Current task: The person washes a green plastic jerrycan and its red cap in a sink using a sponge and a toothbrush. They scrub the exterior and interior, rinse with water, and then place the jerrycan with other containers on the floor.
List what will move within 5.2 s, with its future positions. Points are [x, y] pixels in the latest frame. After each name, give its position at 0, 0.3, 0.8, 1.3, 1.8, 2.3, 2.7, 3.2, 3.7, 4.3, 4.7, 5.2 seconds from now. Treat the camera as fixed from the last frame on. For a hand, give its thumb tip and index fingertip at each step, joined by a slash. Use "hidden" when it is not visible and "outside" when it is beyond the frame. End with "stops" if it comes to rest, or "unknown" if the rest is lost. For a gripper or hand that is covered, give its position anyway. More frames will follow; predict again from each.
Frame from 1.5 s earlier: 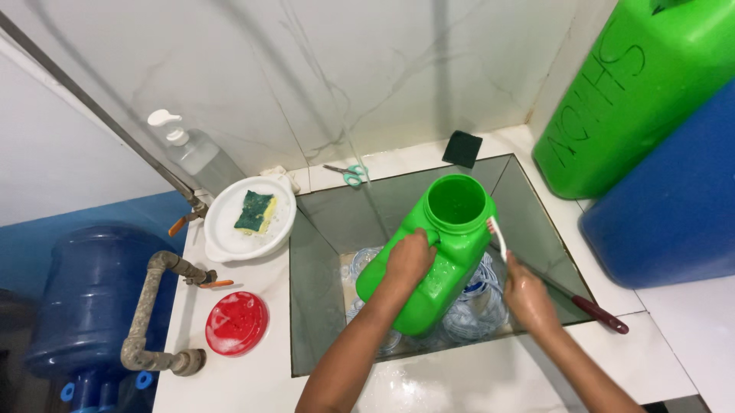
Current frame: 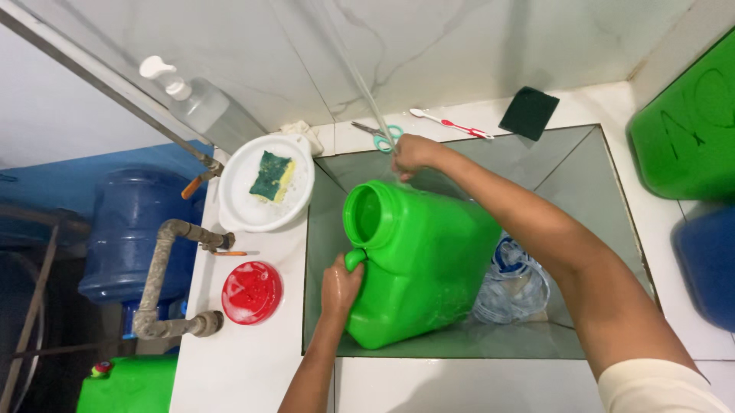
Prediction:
green plastic jerrycan: [419, 266] [417, 253] [447, 238] [425, 274] [418, 284] [315, 273] [301, 273] [305, 282] [298, 284] [308, 274] [319, 273] [322, 277]
teal-handled scissors: [380, 135] [380, 135] [380, 135] [389, 132] [439, 198] [539, 237] [549, 284] [514, 268] [519, 322] [561, 321] [536, 312] [498, 260]
left hand: [359, 264]/[350, 260] [362, 241]/[354, 238] [409, 204]/[414, 191] [378, 289]/[372, 280] [373, 292]/[370, 282] [168, 269]/[152, 269] [137, 271]/[141, 287] [147, 279]/[146, 277] [143, 278]/[140, 276] [155, 263]/[150, 264] [162, 267]/[157, 269] [161, 274]/[158, 278]
right hand: [400, 164]/[395, 171] [402, 158]/[399, 164] [402, 141]/[401, 150] [397, 141]/[407, 133] [441, 201]/[447, 197] [543, 240]/[542, 209] [547, 271]/[540, 234] [514, 249]/[509, 231] [513, 297]/[525, 284] [557, 303]/[557, 268] [529, 290]/[541, 272] [473, 250]/[485, 241]

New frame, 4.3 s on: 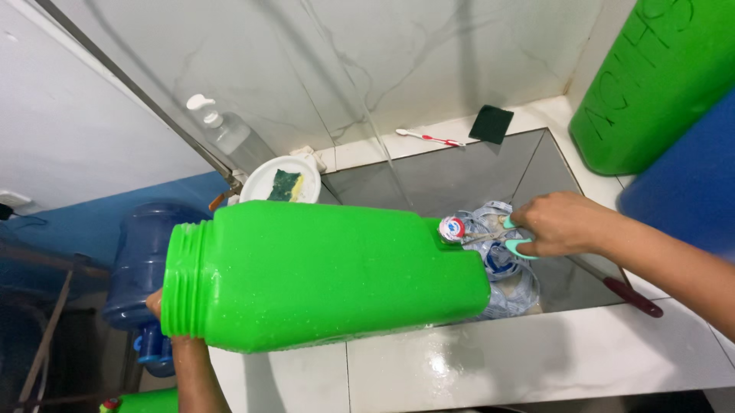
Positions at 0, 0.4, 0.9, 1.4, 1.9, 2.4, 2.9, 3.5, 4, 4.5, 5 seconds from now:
green plastic jerrycan: [322, 275] [330, 272] [333, 270] [343, 279] [331, 272] [328, 275] [341, 278] [339, 278] [340, 283] [323, 296] [309, 284]
teal-handled scissors: [501, 235] [488, 238] [462, 215] [465, 187] [417, 174] [397, 159] stops
dark green scouring pad: [491, 124] [491, 124] [491, 124] [491, 124] [491, 124] [493, 123] [443, 199] [395, 190] [424, 187] [418, 197] [407, 241]
left hand: [195, 273]/[191, 275] [202, 274]/[198, 276] [203, 274]/[201, 278] [224, 291]/[215, 295] [223, 318]/[202, 294] [230, 316]/[215, 292] [257, 300]/[246, 274] [256, 305]/[252, 275] [259, 324]/[249, 292] [243, 344]/[234, 318] [244, 361]/[230, 337]
right hand: [522, 253]/[520, 228] [502, 252]/[511, 237] [457, 232]/[466, 225] [470, 197]/[475, 197] [421, 179]/[432, 175] [477, 138]/[486, 128] [441, 199]/[438, 190] [399, 207]/[400, 186] [425, 201]/[430, 182] [419, 199]/[421, 182] [432, 195]/[424, 196]

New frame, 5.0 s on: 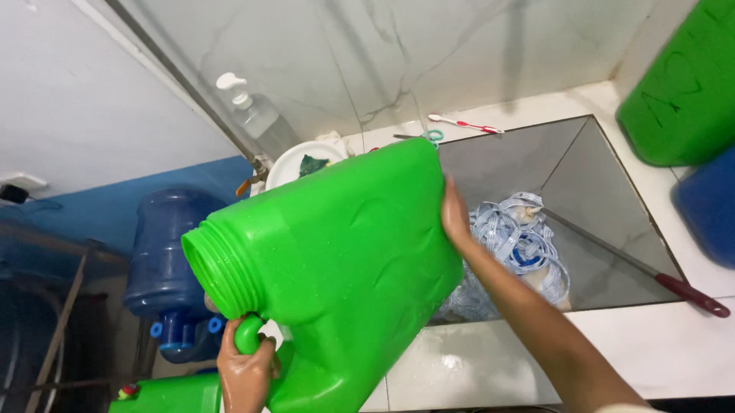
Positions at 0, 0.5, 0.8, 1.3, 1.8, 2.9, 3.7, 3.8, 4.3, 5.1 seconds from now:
green plastic jerrycan: [335, 266] [341, 278] [332, 278] [347, 273] [348, 262] [437, 229] [454, 209] [454, 216] [455, 230] [492, 198]
red and white toothbrush: [466, 124] [466, 124] [466, 124] [466, 124] [466, 124] [466, 124] [466, 124] [465, 128] [461, 145] [504, 168]
dark green scouring pad: [438, 215] [420, 263] [456, 254] [443, 161] hidden [489, 79] stops
left hand: [271, 340]/[258, 316] [277, 340]/[267, 314] [267, 340]/[258, 314] [270, 343]/[262, 315] [262, 326]/[258, 306] [411, 224]/[399, 211] [445, 178]/[427, 163] [439, 188]/[420, 184] [433, 213]/[417, 214] [487, 187]/[488, 181]
right hand: [452, 186]/[444, 190] [422, 289]/[424, 259] [455, 253]/[464, 238] [442, 151]/[429, 158] [465, 181]/[447, 191] [407, 147]/[407, 154] [402, 136]/[404, 148] [403, 139]/[402, 149] [485, 153]/[483, 151] [530, 219]/[516, 185]

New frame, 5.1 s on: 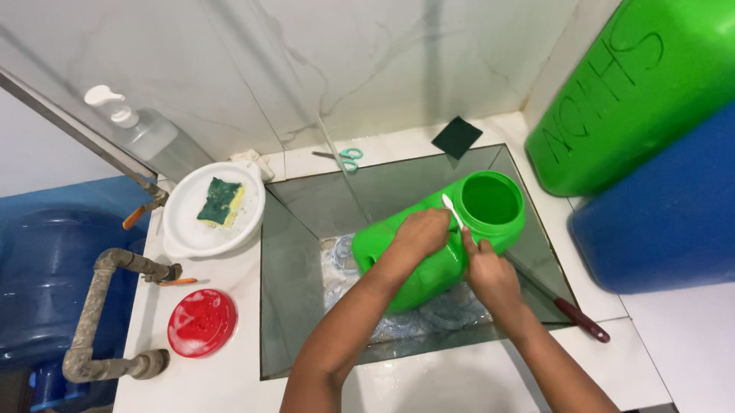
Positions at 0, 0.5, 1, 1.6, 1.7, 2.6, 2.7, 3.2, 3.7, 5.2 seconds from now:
green plastic jerrycan: [442, 243] [439, 241] [435, 238] [428, 239] [425, 240] [399, 268] [397, 262] [400, 271] [403, 269] [399, 259]
red and white toothbrush: [459, 221] [471, 232] [472, 233] [451, 224] [453, 230] [403, 153] [392, 151] [418, 153] stops
left hand: [439, 231]/[439, 225] [440, 224]/[436, 217] [434, 221]/[432, 215] [429, 227]/[424, 219] [422, 223]/[416, 217] [373, 255]/[362, 254] [371, 253]/[359, 252] [372, 254]/[359, 254] [381, 249]/[367, 249] [380, 228]/[386, 236]
right hand: [480, 274]/[469, 237] [489, 281]/[478, 245] [485, 280]/[474, 243] [473, 262]/[460, 228] [474, 269]/[461, 233] [421, 162]/[410, 154] [409, 162]/[399, 148] [366, 166]/[366, 171] [369, 168]/[363, 174] [383, 232]/[361, 206]

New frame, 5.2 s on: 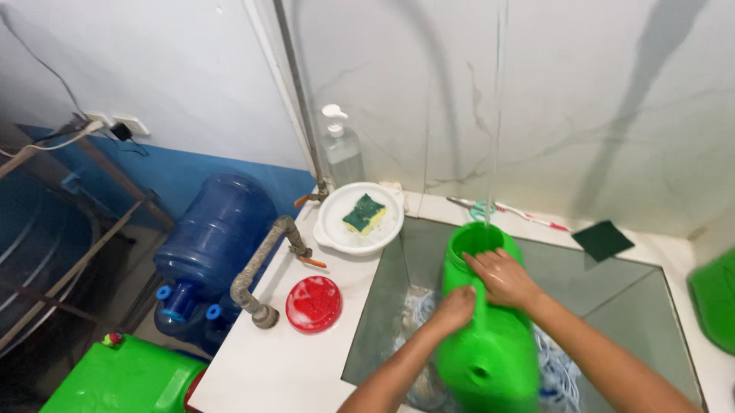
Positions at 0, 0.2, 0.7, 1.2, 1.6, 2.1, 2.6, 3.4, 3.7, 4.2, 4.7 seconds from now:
green plastic jerrycan: [485, 321] [510, 318] [455, 262] [431, 276] [435, 275] [432, 278] [536, 283] [489, 310] [482, 326] [469, 322] [488, 320]
left hand: [474, 284]/[477, 294] [427, 311]/[430, 310] [368, 338]/[393, 337] [318, 340]/[342, 330] [324, 342]/[341, 330] [299, 327]/[316, 324] [521, 255]/[495, 197] [450, 240]/[428, 221] [464, 305]/[454, 290] [442, 306]/[426, 296] [471, 281]/[455, 265]
right hand: [480, 287]/[467, 255] [491, 285]/[490, 252] [484, 145]/[489, 118] [473, 154]/[497, 150] [478, 151]/[503, 150] [514, 201]/[518, 176] [556, 285]/[550, 267] [573, 283]/[594, 262] [477, 291]/[470, 255] [482, 228]/[476, 236] [482, 224]/[479, 228]

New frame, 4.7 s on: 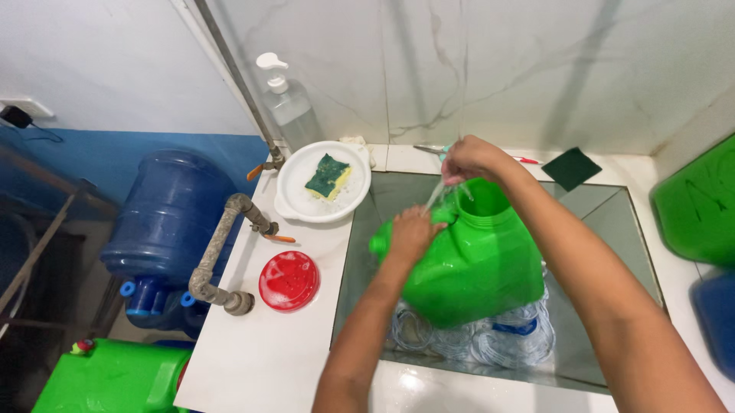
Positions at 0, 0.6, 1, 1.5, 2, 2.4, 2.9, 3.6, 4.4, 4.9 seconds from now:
green plastic jerrycan: [465, 262] [489, 267] [463, 259] [437, 267] [473, 252] [456, 254] [446, 227] [417, 214] [373, 211] [392, 195]
left hand: [444, 226]/[426, 212] [484, 246]/[485, 220] [444, 238]/[429, 224] [405, 245]/[389, 247] [462, 218]/[448, 199] [443, 219]/[435, 222] [369, 264]/[382, 274] [315, 318]/[336, 301] [255, 325]/[276, 308] [289, 311]/[309, 294]
right hand: [450, 165]/[446, 171] [453, 162]/[448, 168] [451, 164]/[446, 171] [443, 165]/[444, 171] [446, 164]/[441, 170] [449, 224]/[433, 187] [443, 145]/[449, 95] [457, 73]/[474, 50] [442, 78]/[457, 72] [438, 60]/[463, 55]

